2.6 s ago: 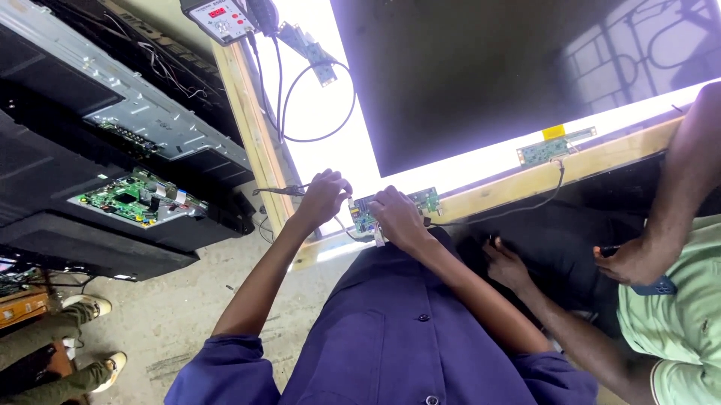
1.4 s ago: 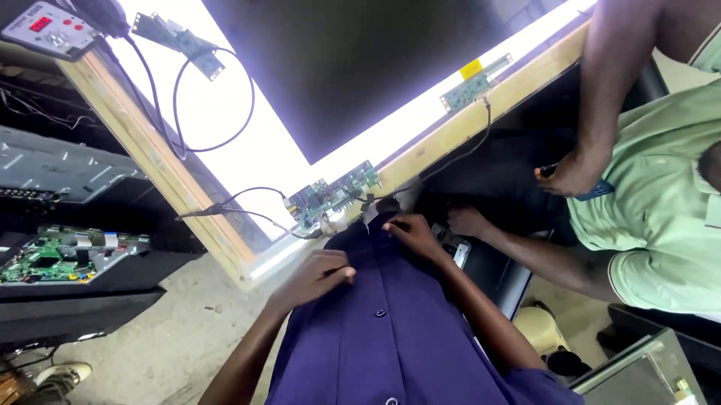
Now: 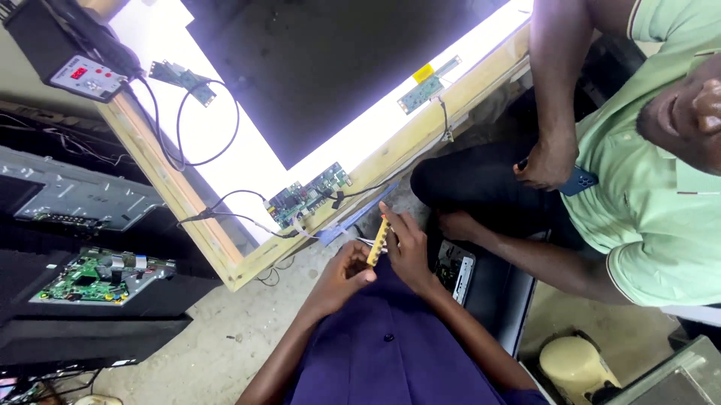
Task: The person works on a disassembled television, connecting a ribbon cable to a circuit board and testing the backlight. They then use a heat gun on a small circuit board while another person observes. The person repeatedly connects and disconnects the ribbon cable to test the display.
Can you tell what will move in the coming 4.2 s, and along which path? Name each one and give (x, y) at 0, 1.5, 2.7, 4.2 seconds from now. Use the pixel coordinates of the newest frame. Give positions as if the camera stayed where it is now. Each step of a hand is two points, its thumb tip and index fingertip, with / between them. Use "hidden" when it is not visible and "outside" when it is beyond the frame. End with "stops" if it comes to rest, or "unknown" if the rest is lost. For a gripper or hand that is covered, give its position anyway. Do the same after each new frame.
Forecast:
yellow button board with white cable: (379, 242) (325, 243) (341, 207) (340, 205)
left hand: (379, 275)/(372, 255) (302, 254)/(318, 240) (320, 217)/(334, 206) (319, 216)/(333, 203)
right hand: (389, 226)/(380, 203) (341, 252)/(340, 228) (356, 204)/(353, 212) (355, 201)/(353, 212)

